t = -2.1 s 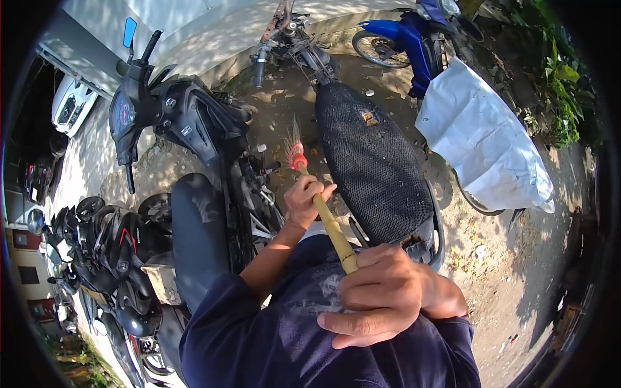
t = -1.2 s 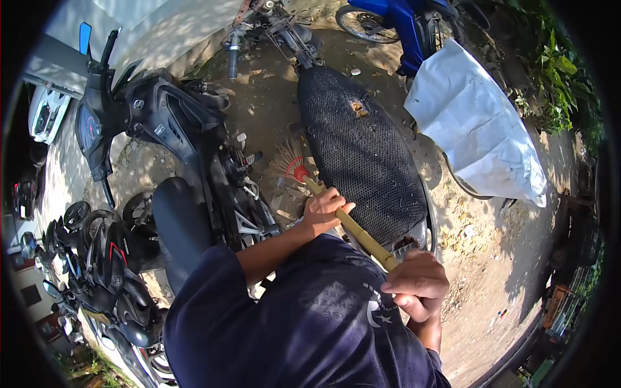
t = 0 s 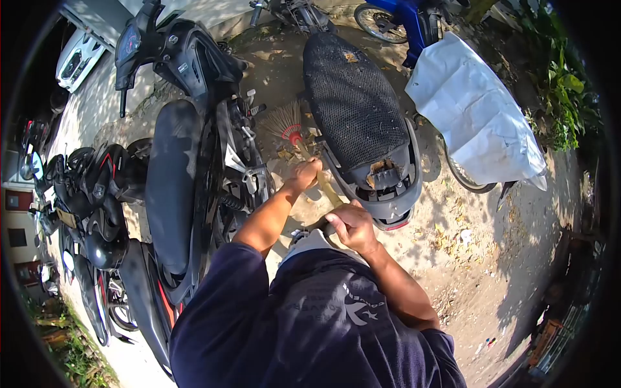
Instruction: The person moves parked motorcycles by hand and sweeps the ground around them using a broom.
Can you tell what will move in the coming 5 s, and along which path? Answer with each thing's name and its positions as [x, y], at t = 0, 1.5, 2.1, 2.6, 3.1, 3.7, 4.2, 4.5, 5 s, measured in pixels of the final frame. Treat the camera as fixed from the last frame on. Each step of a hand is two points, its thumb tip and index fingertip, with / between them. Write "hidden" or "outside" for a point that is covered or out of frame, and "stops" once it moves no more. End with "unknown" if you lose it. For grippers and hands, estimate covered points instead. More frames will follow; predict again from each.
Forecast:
stick broom with bamboo handle and red collar: [305, 153] [319, 254] [339, 268] [331, 260] [332, 261] [332, 281] [325, 247] [331, 209] [339, 275]
left hand: [328, 170]/[320, 168] [334, 255]/[333, 252] [213, 227]/[198, 214] [208, 232]/[194, 215] [207, 227]/[195, 213] [205, 226]/[191, 212] [206, 226]/[191, 212] [200, 222]/[185, 209] [204, 225]/[190, 212]
right hand: [327, 220]/[331, 222] [347, 336]/[348, 334] [384, 348]/[387, 340] [353, 320]/[358, 319] [350, 308]/[351, 309] [345, 325]/[346, 326] [345, 291]/[347, 292] [346, 247]/[347, 249] [342, 320]/[343, 321]

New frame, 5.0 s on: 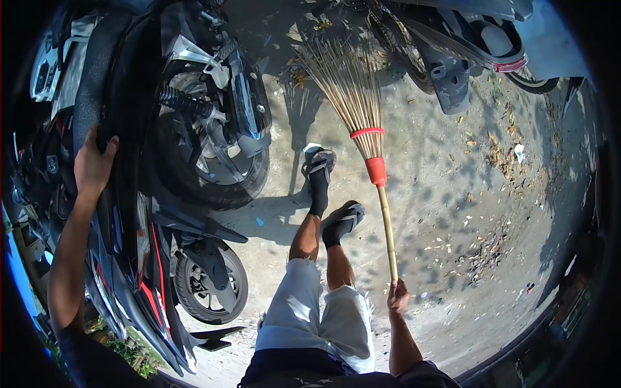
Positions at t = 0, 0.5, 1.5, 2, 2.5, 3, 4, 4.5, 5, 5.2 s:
stick broom with bamboo handle and red collar: [383, 202] [377, 166] [394, 238] [406, 251] [357, 175] [388, 222] [397, 234] [424, 296] [469, 281] [467, 296]
left hand: [113, 138]/[94, 124] [114, 137]/[95, 124] [111, 138]/[94, 124] [109, 139]/[94, 124] [107, 136]/[95, 125] [105, 136]/[94, 124] [107, 135]/[96, 127] [108, 139]/[100, 131] [102, 141]/[95, 140] [100, 140]/[95, 139]
right hand: [394, 277]/[394, 278] [402, 239]/[401, 242] [410, 315]/[413, 316] [410, 324]/[411, 329] [384, 257]/[387, 263] [395, 296]/[397, 302] [403, 315]/[403, 319] [421, 369]/[420, 370] [466, 342]/[465, 345] [466, 361]/[465, 364]

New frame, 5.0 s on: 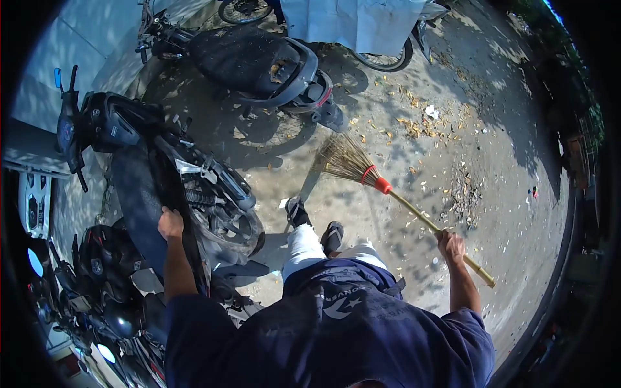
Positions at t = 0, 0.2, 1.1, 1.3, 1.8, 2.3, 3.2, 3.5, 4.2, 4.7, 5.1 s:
stick broom with bamboo handle and red collar: [401, 200] [398, 204] [406, 196] [432, 175] [422, 142] [469, 144] [481, 140] [504, 129] [454, 165] [384, 170] [355, 152]
left hand: [175, 209]/[168, 212] [175, 208]/[168, 211] [174, 209]/[165, 208] [173, 210]/[164, 210] [192, 206]/[180, 211] [329, 225]/[319, 228] [374, 186]/[369, 189] [373, 172]/[367, 175] [432, 163]/[425, 152] [401, 180]/[402, 177] [371, 162]/[370, 160]
right hand: [438, 234]/[443, 238] [443, 241]/[449, 245] [455, 223]/[459, 227] [469, 201]/[473, 206] [466, 168]/[470, 174] [504, 165]/[507, 169] [511, 158]/[513, 162] [524, 150]/[524, 155] [498, 188]/[499, 192] [496, 167]/[494, 162] [462, 164]/[457, 159]

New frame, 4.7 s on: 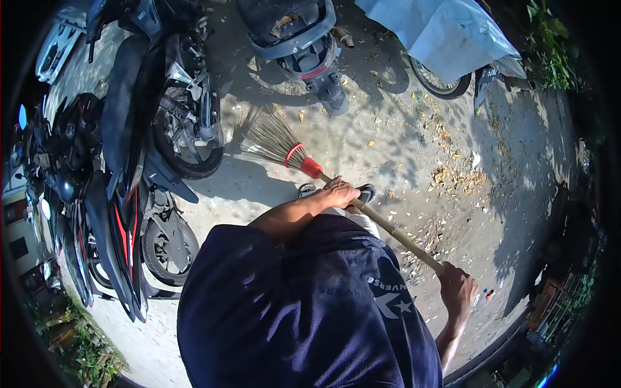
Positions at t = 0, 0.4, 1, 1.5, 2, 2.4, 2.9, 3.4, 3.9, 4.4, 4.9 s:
stick broom with bamboo handle and red collar: [328, 180] [306, 145] [323, 161] [410, 174] [476, 164] [495, 172] [487, 100] [444, 52] [443, 37] [407, 15] outside
left hand: [347, 200]/[350, 199] [329, 164]/[330, 161] [356, 180]/[353, 178] [435, 203]/[430, 199] [470, 189]/[467, 186] [469, 185]/[468, 183] [481, 134]/[481, 134] [453, 70]/[451, 63] outside outside outside
right hand: [441, 269]/[443, 263] [398, 240]/[398, 230] [459, 253]/[456, 249] [518, 322]/[525, 320] [533, 294]/[535, 285] [549, 253]/[547, 249] [560, 197]/[559, 202] [510, 112]/[508, 106] [500, 84]/[498, 81] [454, 57]/[451, 55] [397, 22]/[397, 18]

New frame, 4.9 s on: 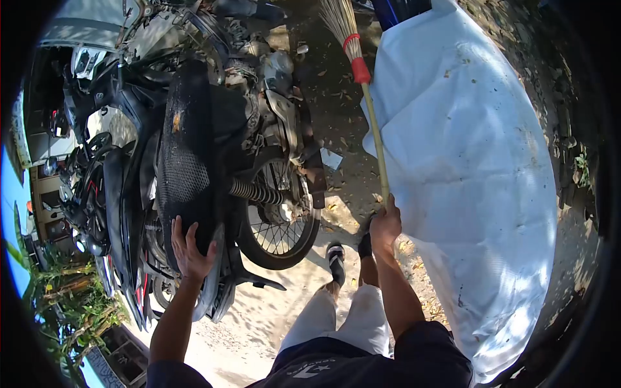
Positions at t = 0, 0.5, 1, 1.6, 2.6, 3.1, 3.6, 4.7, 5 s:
stick broom with bamboo handle and red collar: [368, 96] [340, 130] [354, 162] [362, 190] [351, 157] [362, 174] [350, 144] [361, 153] [359, 132]
right hand: [384, 209]/[391, 195] [365, 192]/[367, 189] [371, 236]/[375, 231] [377, 258]/[380, 255] [366, 232]/[369, 228] [372, 247]/[373, 246] [367, 210]/[370, 207] [352, 223]/[349, 223] [359, 180]/[354, 185]

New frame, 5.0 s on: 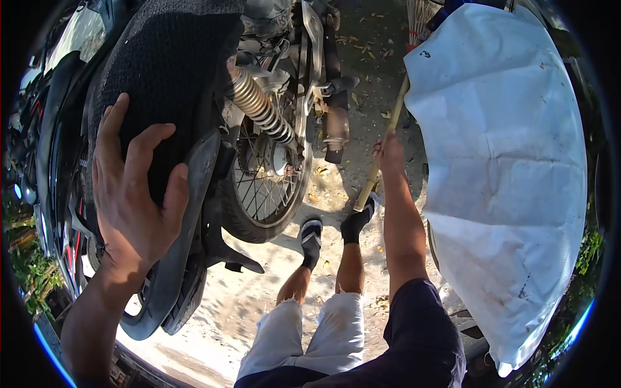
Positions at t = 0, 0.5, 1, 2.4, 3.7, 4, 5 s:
stick broom with bamboo handle and red collar: [406, 84] [383, 146] [388, 66] [385, 35] [390, 207] [383, 139] [387, 185]
left hand: [166, 166]/[159, 126] [165, 164]/[163, 122] [170, 165]/[167, 121] [175, 164]/[166, 126] [173, 161]/[167, 124] [174, 161]/[167, 123] [180, 164]/[170, 131]
right hand: [389, 140]/[381, 145] [359, 263]/[353, 263] [367, 149]/[363, 151] [374, 106]/[375, 108] [395, 301]/[401, 293] [388, 234]/[392, 227] [384, 277]/[385, 274]

